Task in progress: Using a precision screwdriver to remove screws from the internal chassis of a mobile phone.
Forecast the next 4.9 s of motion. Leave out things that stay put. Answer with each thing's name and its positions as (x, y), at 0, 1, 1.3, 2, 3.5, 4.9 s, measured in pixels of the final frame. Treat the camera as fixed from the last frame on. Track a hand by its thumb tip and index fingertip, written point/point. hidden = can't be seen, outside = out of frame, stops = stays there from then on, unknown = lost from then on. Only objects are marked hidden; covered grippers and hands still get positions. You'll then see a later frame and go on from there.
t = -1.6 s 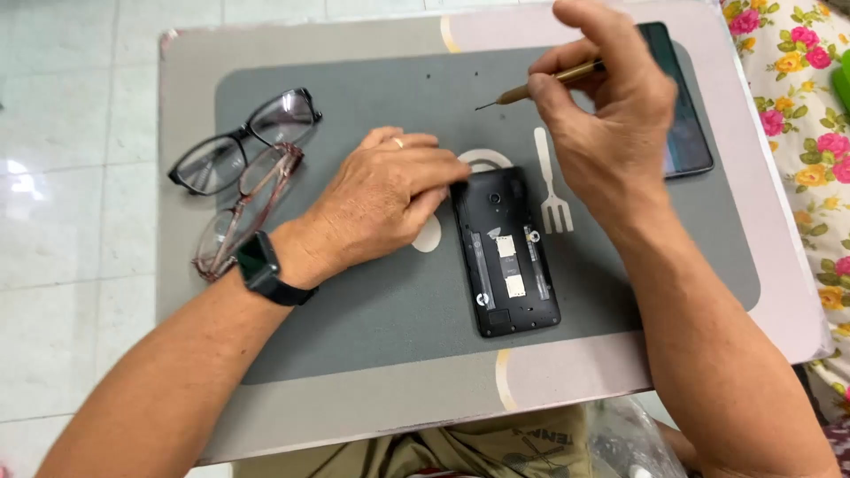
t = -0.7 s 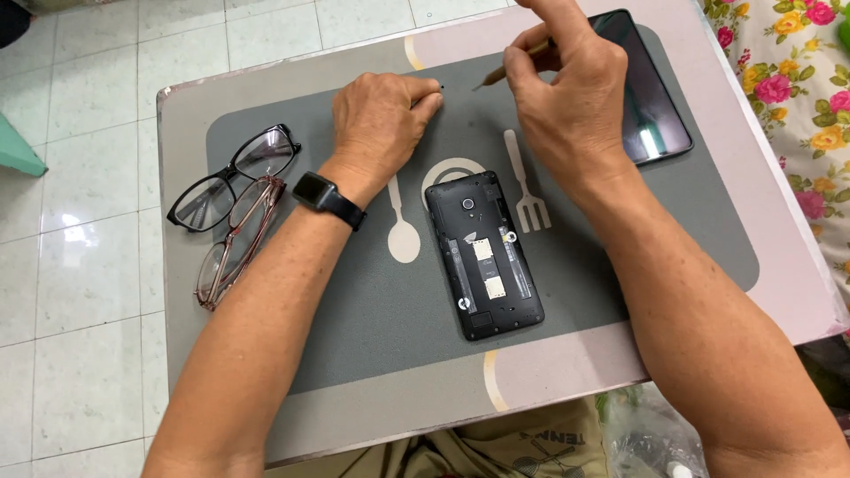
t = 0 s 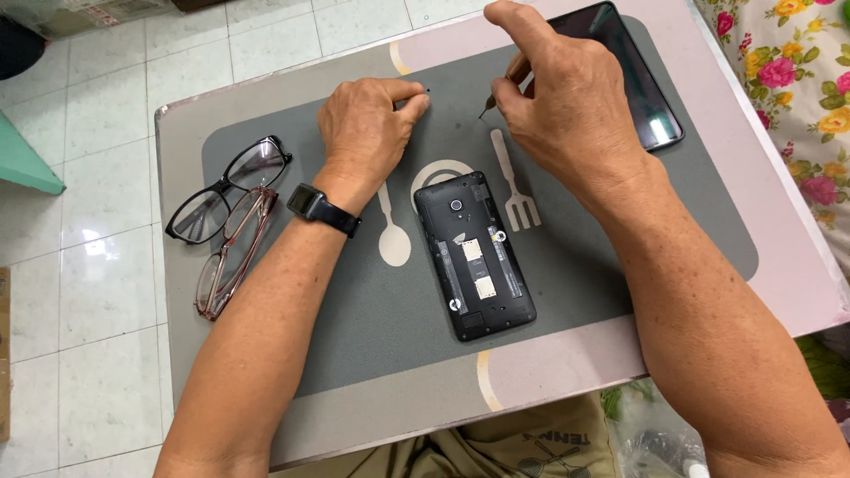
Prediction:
brass precision screwdriver: (505, 88) (510, 80) (507, 77) (533, 165) (479, 172) (502, 170)
left hand: (420, 97)/(422, 91) (393, 146)/(415, 137) (420, 220)/(422, 203) (507, 372)/(470, 234) (484, 337)/(454, 216) (467, 341)/(450, 221)
right hand: (510, 81)/(490, 10) (516, 78)/(490, 2) (495, 67)/(518, 59) (512, 128)/(528, 134) (476, 172)/(429, 154) (465, 164)/(468, 145)

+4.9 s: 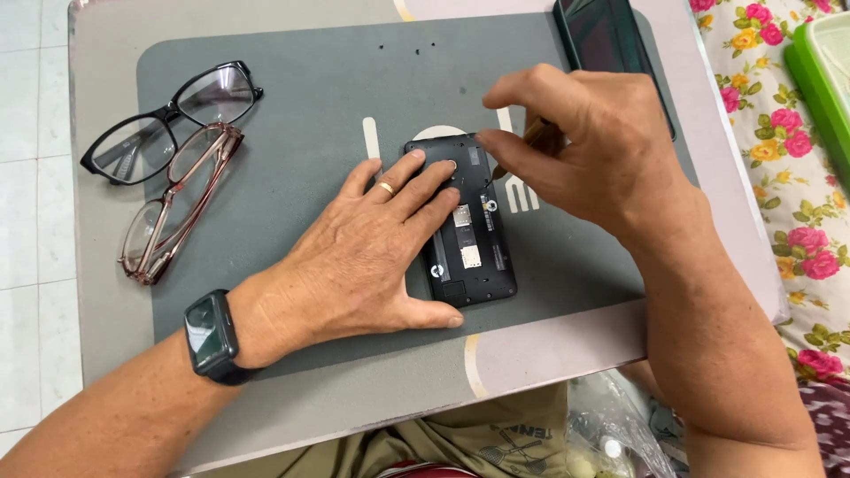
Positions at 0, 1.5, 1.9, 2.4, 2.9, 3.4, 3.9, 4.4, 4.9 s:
left hand: (456, 323)/(453, 192) (437, 278)/(416, 160) (432, 270)/(410, 166) (429, 270)/(418, 156) (430, 271)/(424, 165) (427, 255)/(422, 180) (392, 280)/(406, 238) (453, 248)/(455, 144) (454, 250)/(451, 152)
right hand: (485, 130)/(498, 107) (498, 133)/(495, 101) (516, 146)/(472, 108) (497, 137)/(485, 99) (508, 134)/(489, 106) (485, 140)/(486, 105) (514, 129)/(512, 95) (524, 154)/(475, 115) (498, 142)/(466, 121)

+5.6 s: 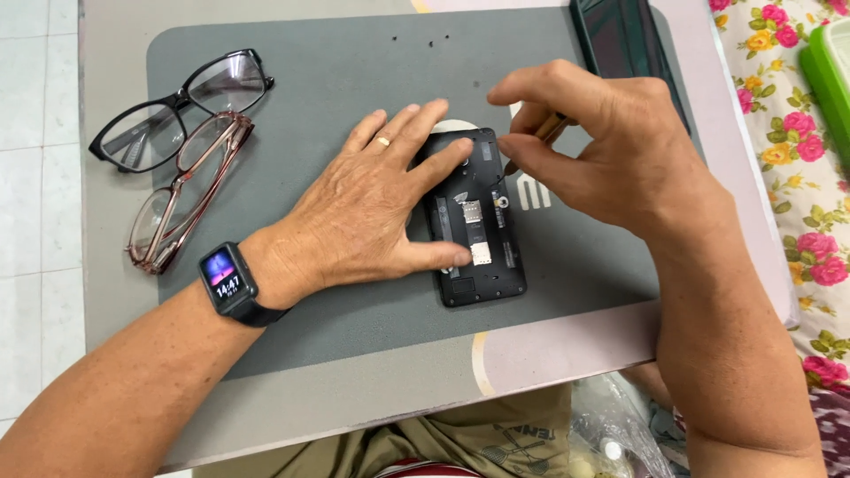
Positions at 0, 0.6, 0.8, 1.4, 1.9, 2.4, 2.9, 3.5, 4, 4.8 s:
left hand: (464, 259)/(465, 144) (475, 275)/(473, 155) (473, 268)/(471, 158) (467, 261)/(466, 155) (465, 258)/(465, 157) (464, 256)/(463, 157) stops
right hand: (508, 135)/(499, 102) (531, 136)/(490, 102) (510, 115)/(512, 99) (535, 136)/(493, 108) (528, 151)/(482, 135) (502, 138)/(493, 114) (531, 136)/(487, 110) (511, 119)/(518, 118) (525, 126)/(491, 106) (518, 137)/(493, 99)

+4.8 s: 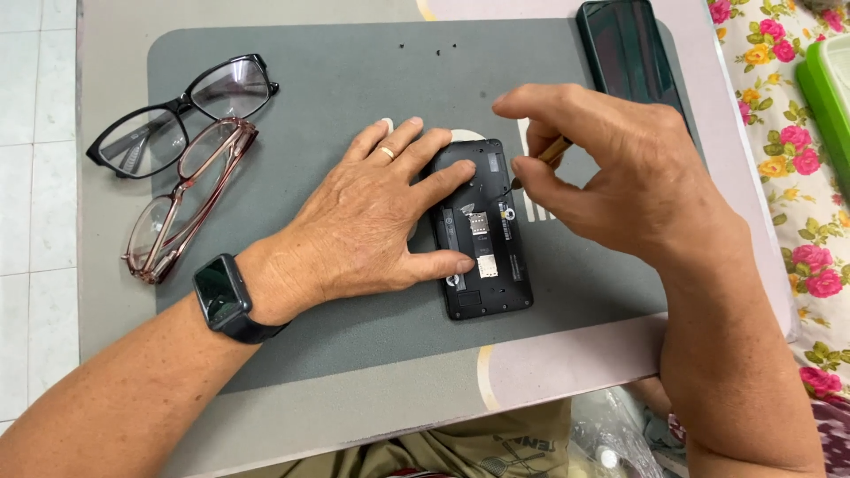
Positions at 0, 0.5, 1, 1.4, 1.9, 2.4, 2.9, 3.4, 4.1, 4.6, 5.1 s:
right hand: (527, 150)/(504, 111) (539, 164)/(495, 118) (522, 151)/(517, 96) (523, 149)/(519, 104) (538, 161)/(502, 121) (527, 154)/(508, 107) (523, 158)/(504, 113) (531, 159)/(503, 119) (532, 156)/(503, 115) (526, 152)/(507, 122) (521, 147)/(525, 102)

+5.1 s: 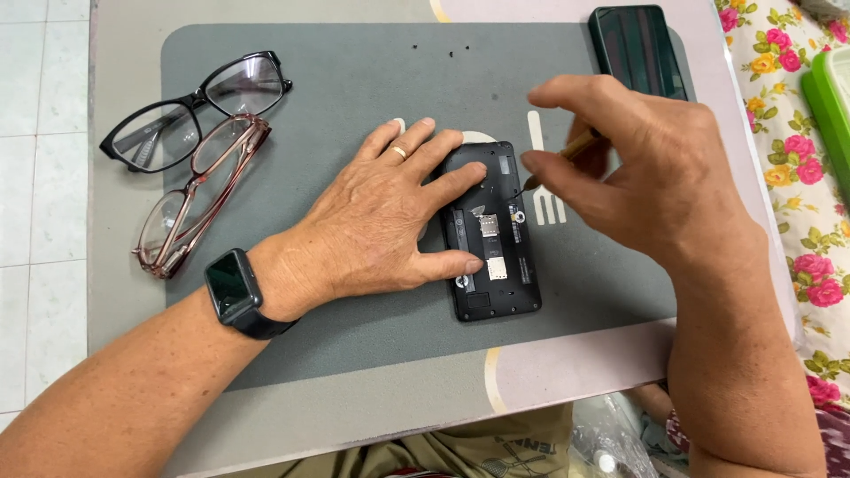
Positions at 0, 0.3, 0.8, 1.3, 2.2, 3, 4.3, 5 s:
brass precision screwdriver: (570, 151) (566, 154) (568, 156) (570, 155) (564, 153) (563, 156) (602, 85) (551, 65)
left hand: (474, 265)/(479, 172) (475, 264)/(480, 170) (474, 266)/(478, 170) (473, 265)/(478, 173) (474, 265)/(479, 171) (473, 266)/(478, 170) (471, 266)/(477, 170) (466, 82)/(468, 49)
right hand: (534, 150)/(541, 105) (530, 155)/(534, 106) (535, 152)/(528, 109) (530, 145)/(539, 100) (524, 155)/(532, 102) (546, 155)/(525, 108) (575, 75)/outside (566, 52)/(578, 10)

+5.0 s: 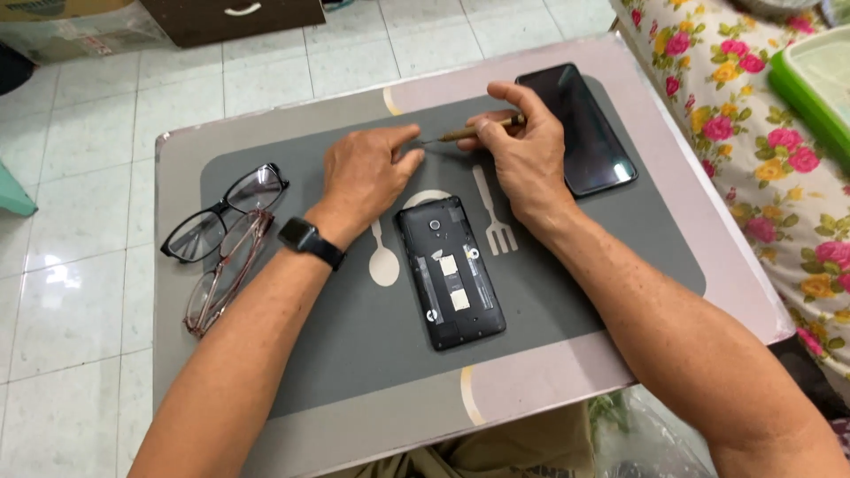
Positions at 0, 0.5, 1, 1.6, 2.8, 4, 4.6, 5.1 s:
brass precision screwdriver: (475, 130) (480, 128) (491, 119) (521, 121) (530, 133) (607, 287) (566, 306) (556, 310)
left hand: (421, 153)/(420, 129) (423, 145)/(432, 132) (420, 141)/(420, 161) (419, 145)/(422, 146) (400, 145)/(413, 156) (438, 258)/(432, 209) (457, 302)/(441, 226) (456, 302)/(443, 228)
right hand: (482, 120)/(486, 89) (482, 118)/(488, 87) (499, 105)/(503, 72) (527, 80)/(533, 59) (522, 126)/(504, 67) (598, 257)/(639, 222) (559, 283)/(613, 252) (550, 290)/(591, 260)

